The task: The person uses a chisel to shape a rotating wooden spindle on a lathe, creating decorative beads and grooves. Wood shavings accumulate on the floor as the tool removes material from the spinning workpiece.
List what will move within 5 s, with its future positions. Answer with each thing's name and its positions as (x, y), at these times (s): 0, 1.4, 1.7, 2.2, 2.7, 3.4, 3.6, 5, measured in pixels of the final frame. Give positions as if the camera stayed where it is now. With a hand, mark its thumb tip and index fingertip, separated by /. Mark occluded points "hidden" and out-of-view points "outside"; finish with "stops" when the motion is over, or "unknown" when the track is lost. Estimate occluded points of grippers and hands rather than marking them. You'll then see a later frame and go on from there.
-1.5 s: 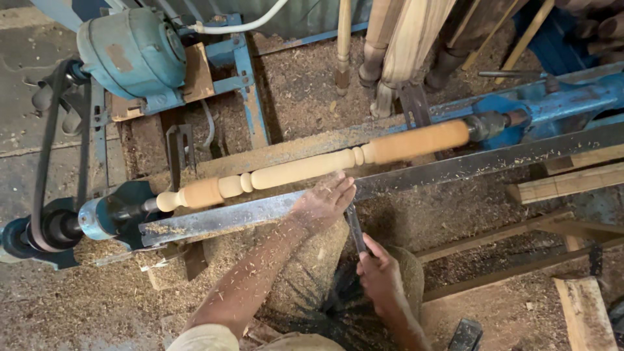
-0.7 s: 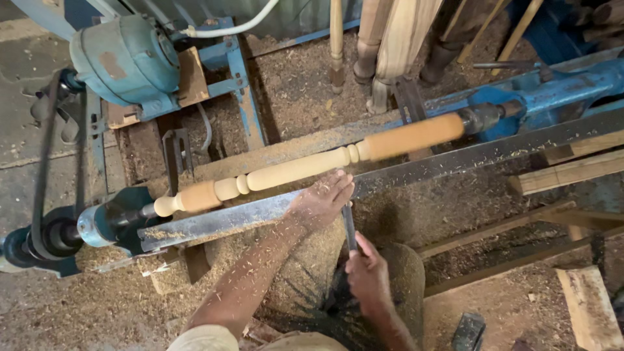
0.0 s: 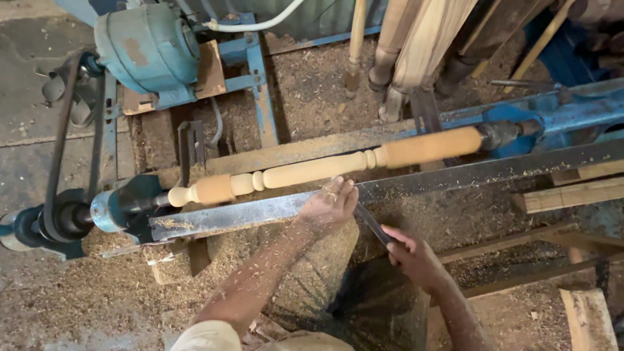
long flat steel chisel: (377, 229) (364, 234) (355, 239) (347, 240) (360, 238) (363, 238) (357, 239) (409, 256)
left hand: (347, 206)/(351, 189) (337, 209)/(344, 192) (333, 210)/(347, 191) (328, 210)/(349, 194) (330, 200)/(342, 190) (340, 210)/(348, 192) (340, 211)/(352, 189) (377, 246)/(370, 243)
right hand: (391, 248)/(385, 226) (377, 254)/(373, 234) (359, 260)/(358, 243) (344, 260)/(350, 242) (367, 256)/(364, 236) (369, 256)/(366, 237) (362, 260)/(361, 242) (391, 270)/(388, 237)

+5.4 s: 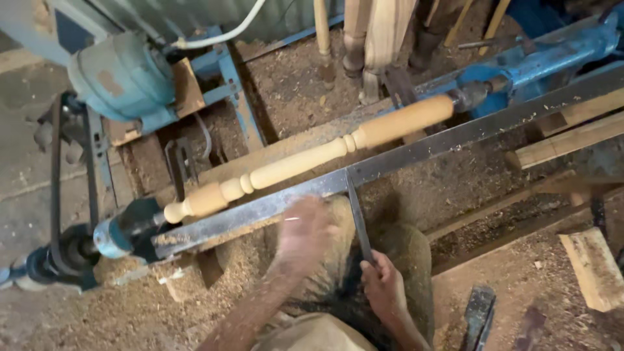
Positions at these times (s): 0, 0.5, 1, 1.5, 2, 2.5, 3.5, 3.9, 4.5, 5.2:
long flat steel chisel: (363, 239) (358, 229) (363, 223) (368, 223) (359, 230) (377, 220) (364, 224) (377, 218) (350, 229) (366, 223)
left hand: (334, 227)/(324, 210) (340, 204)/(356, 186) (344, 202)/(353, 184) (346, 196)/(350, 182) (345, 201)/(352, 184) (347, 197)/(351, 182) (345, 198)/(351, 182) (345, 194)/(348, 181) (333, 201)/(347, 182) (332, 208)/(338, 189)
right hand: (364, 263)/(364, 251) (358, 250)/(362, 229) (369, 248)/(368, 224) (375, 243)/(372, 219) (358, 250)/(363, 227) (385, 237)/(377, 212) (369, 246)/(370, 221) (382, 232)/(373, 207) (348, 247)/(353, 222) (376, 242)/(369, 216)

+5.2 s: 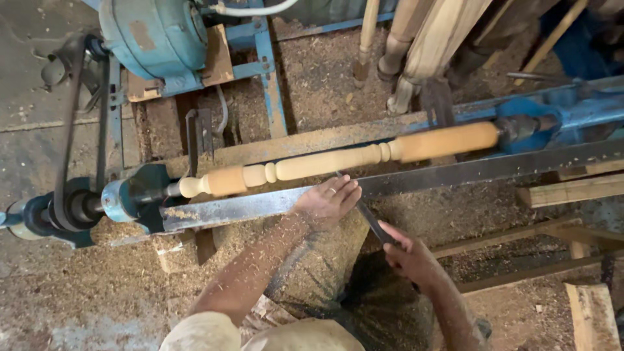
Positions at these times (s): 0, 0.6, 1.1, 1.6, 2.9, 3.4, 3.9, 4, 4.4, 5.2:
long flat steel chisel: (378, 229) (356, 238) (372, 233) (383, 244) (366, 290) (369, 301) (403, 238) (389, 238) (368, 240) (383, 235)
left hand: (346, 208)/(357, 190) (345, 204)/(364, 188) (343, 206)/(361, 188) (336, 205)/(332, 186) (355, 259)/(365, 234) (365, 264)/(360, 222) (395, 265)/(393, 264) (378, 260)/(374, 258) (359, 211)/(383, 196) (363, 208)/(378, 192)
right hand: (384, 250)/(381, 222) (351, 252)/(360, 230) (373, 253)/(374, 226) (386, 275)/(389, 249) (373, 305)/(363, 290) (367, 309)/(356, 307) (394, 279)/(415, 255) (378, 273)/(379, 256) (365, 261)/(361, 255) (386, 254)/(385, 232)

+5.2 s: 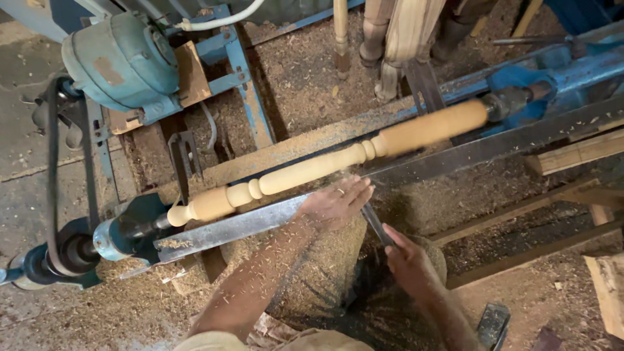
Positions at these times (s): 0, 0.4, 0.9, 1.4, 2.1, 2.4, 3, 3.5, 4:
long flat steel chisel: (380, 231) (372, 234) (366, 235) (383, 227) (365, 235) (364, 237) (364, 235) (368, 231) (360, 230)
right hand: (387, 249)/(383, 225) (376, 255)/(376, 233) (369, 260)/(375, 242) (396, 247)/(391, 222) (365, 255)/(368, 233) (362, 254)/(365, 232) (363, 253)/(366, 229) (370, 253)/(375, 231) (359, 254)/(365, 233)

